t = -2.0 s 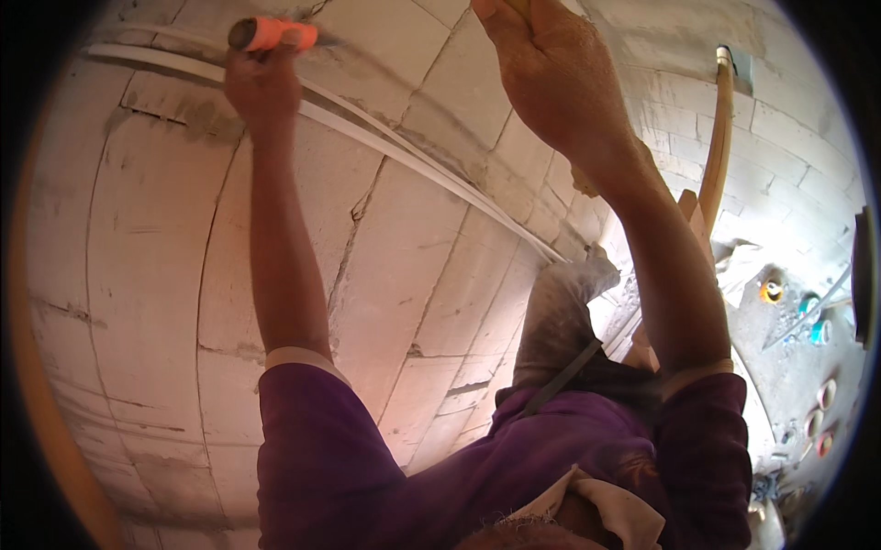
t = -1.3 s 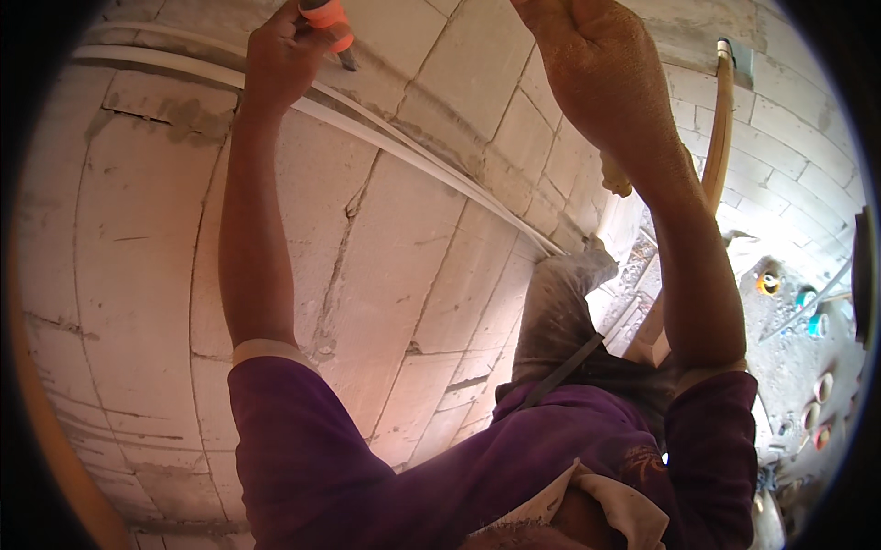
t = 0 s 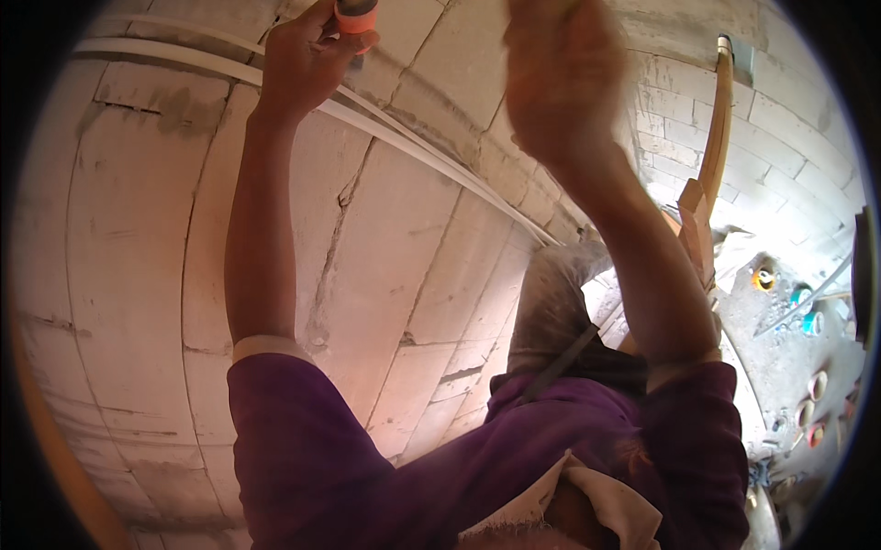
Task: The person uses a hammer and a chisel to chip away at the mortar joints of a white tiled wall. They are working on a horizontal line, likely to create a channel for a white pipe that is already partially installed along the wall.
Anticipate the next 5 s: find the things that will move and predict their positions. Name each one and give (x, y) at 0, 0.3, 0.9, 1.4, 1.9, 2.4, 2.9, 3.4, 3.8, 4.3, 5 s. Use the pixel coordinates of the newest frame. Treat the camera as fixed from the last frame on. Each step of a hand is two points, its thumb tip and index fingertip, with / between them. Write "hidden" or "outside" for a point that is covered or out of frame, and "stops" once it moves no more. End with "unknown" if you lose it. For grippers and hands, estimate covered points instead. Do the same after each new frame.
chisel with orange grip: (357, 22) (363, 25) (344, 15) (362, 19) (368, 28) (317, 17) (375, 23) (391, 36) (389, 37) (341, 50) (386, 37)
claw hammer with yellow handle: (478, 28) (492, 17) (584, 39) (575, 18) (530, 30) outside (590, 43) (574, 42) (546, 48) (559, 18) (603, 67)
left hand: (364, 35)/(357, 12) (366, 38)/(358, 15) (351, 4)/outside (372, 9)/outside (386, 14)/(379, 3) (334, 20)/(322, 2) (377, 27)/(373, 6) (412, 24)/(403, 11) (404, 23)/(401, 12) (355, 45)/(338, 31) (393, 45)/(387, 22)
right hand: (462, 29)/(477, 34) (461, 34)/(468, 51) (560, 33)/(564, 88) outside/(559, 42) outside/(505, 12) outside/(526, 29) (571, 37)/(578, 83) outside/(537, 39) outside/(521, 32) (528, 11)/(545, 48) (585, 67)/(591, 106)

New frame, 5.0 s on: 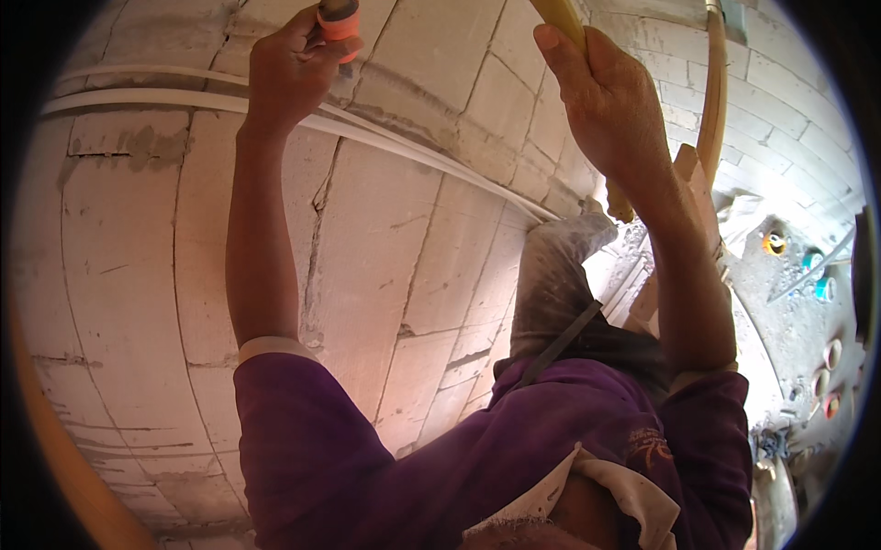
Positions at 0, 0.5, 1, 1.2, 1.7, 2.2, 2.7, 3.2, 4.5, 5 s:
chisel with orange grip: (340, 30) (344, 39) (346, 40) (352, 31) (334, 20) (334, 24) (358, 24) (324, 55) (365, 27) (367, 35)
claw hammer with yellow handle: (567, 29) (554, 30) (482, 19) (459, 18) (565, 19) (539, 8) (550, 19) (473, 7) (606, 24) (474, 23)
left hand: (347, 38)/(339, 16) (349, 44)/(340, 20) (351, 49)/(341, 27) (355, 35)/(340, 19) (338, 19)/(325, 1) (341, 25)/(336, 8) (359, 30)/(354, 10) (323, 51)/(317, 37) (367, 36)/(361, 16) (364, 48)/(361, 24)
right hand: (544, 31)/(561, 75) (474, 25)/(478, 12) (445, 22)/(467, 31) (444, 33)/(457, 42) (537, 28)/(551, 67) outside/(531, 24) outside (449, 12)/(477, 34) outside/(535, 17) (458, 36)/(475, 50)

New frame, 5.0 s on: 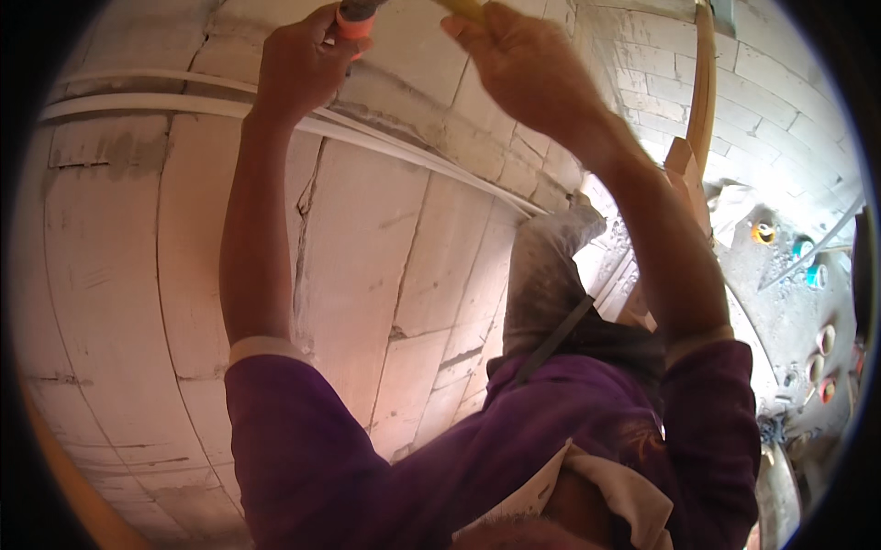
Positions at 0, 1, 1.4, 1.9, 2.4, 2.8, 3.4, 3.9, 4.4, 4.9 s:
chisel with orange grip: (355, 26) (363, 26) (375, 41) (369, 50) (356, 40) (370, 36) (378, 38) (393, 37) (374, 67) (372, 38)
claw hammer with yellow handle: (471, 14) (584, 60) (590, 62) (558, 77) (480, 46) (594, 66) (617, 70) (512, 42) (558, 41) (578, 73)
left hand: (352, 40)/(349, 15) (371, 34)/(360, 9) (380, 31)/(378, 19) (371, 39)/(372, 30) (357, 39)/(348, 18) (374, 24)/(372, 20) (389, 33)/(382, 25) (399, 34)/(394, 20) (383, 74)/(376, 51) (377, 45)/(367, 19)
right hand: (454, 27)/(470, 41) (562, 66)/(571, 95) (571, 31)/(584, 90) outside/(526, 34) (481, 36)/(505, 67) (580, 56)/(587, 105) outside/(594, 54) (509, 16)/(519, 51) (506, 27)/(513, 49) (562, 74)/(566, 114)

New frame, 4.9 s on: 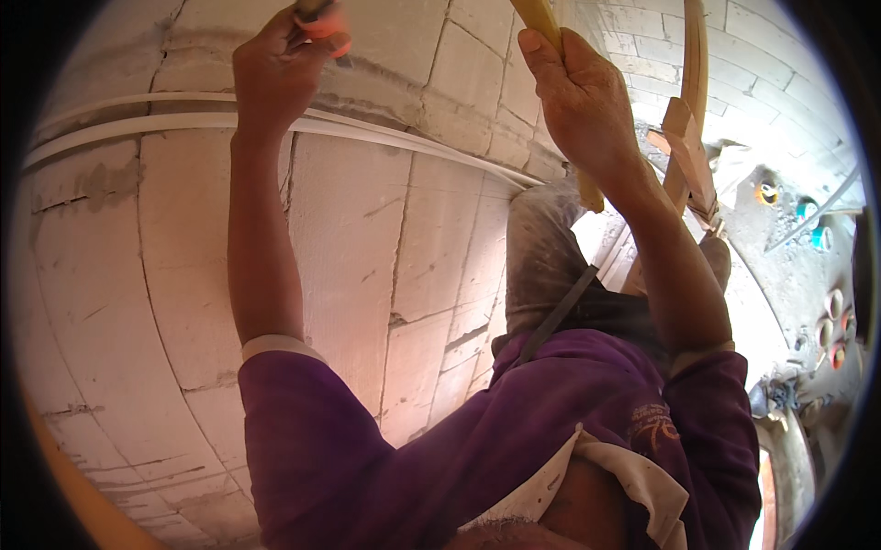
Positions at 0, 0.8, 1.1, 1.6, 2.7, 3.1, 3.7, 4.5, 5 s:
chisel with orange grip: (325, 29) (351, 29) (346, 42) (279, 33) (363, 37) (357, 46) (305, 13) (343, 20) (354, 22)
claw hammer with yellow handle: (544, 30) (483, 20) (456, 30) (548, 5) (551, 33) (467, 32) (564, 22) (575, 7) (457, 22)
left hand: (330, 35)/(318, 11) (358, 46)/(349, 18) (360, 51)/(353, 24) (289, 20)/(279, 17) (367, 48)/(358, 21) (367, 53)/(363, 28) (315, 8)/(297, 2) (348, 20)/outside (354, 31)/(347, 8)
right hand: (525, 33)/(538, 76) (456, 24)/(464, 46) (446, 33)/(453, 47) outside/(529, 36) (465, 27)/(469, 33) (457, 46)/(462, 53) (536, 12)/(553, 52) outside/(540, 12) (456, 13)/(470, 41)

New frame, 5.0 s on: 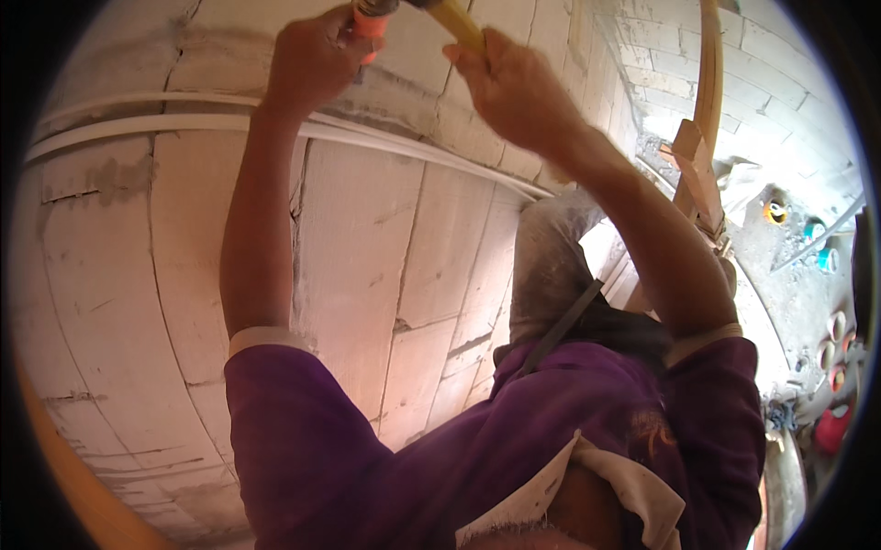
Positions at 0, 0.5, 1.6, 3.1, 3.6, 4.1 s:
chisel with orange grip: (368, 32) (366, 104) (217, 20) (185, 18) (174, 35) (184, 26)
claw hammer with yellow handle: (469, 37) (550, 16) (567, 27) outside outside outside
left hand: (367, 40)/(360, 17) (368, 104)/(362, 78) (212, 24)/outside (172, 23)/(175, 8) (175, 28)/(180, 18) (177, 35)/(180, 19)
right hand: (468, 29)/(481, 56) (518, 27)/(527, 45) (539, 32)/(550, 74) outside outside outside

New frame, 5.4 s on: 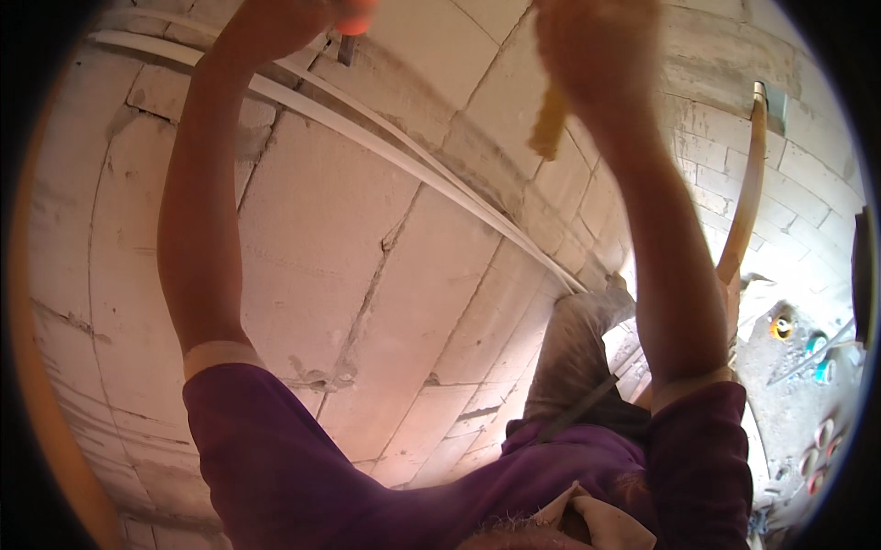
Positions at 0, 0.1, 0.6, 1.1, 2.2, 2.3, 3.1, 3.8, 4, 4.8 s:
chisel with orange grip: (354, 18) (357, 17) (313, 54) (344, 20) (379, 20) (361, 45) outside outside (337, 8) outside
claw hammer with yellow handle: (571, 34) (506, 7) outside (641, 49) (517, 9) (540, 6) (640, 51) (535, 7) (529, 14) (658, 38)
left hand: (351, 1)/(363, 4) outside/(367, 4) (307, 56)/(307, 29) (338, 22)/(340, 3) (376, 23)/(378, 7) (357, 49)/(355, 25) outside outside outside outside
right hand: outside outside/(512, 25) outside/(554, 41) (620, 33)/(625, 92) (514, 6)/(535, 46) outside/(562, 42) (612, 37)/(623, 93) outside/(512, 20) outside/(507, 22) (642, 24)/(639, 85)

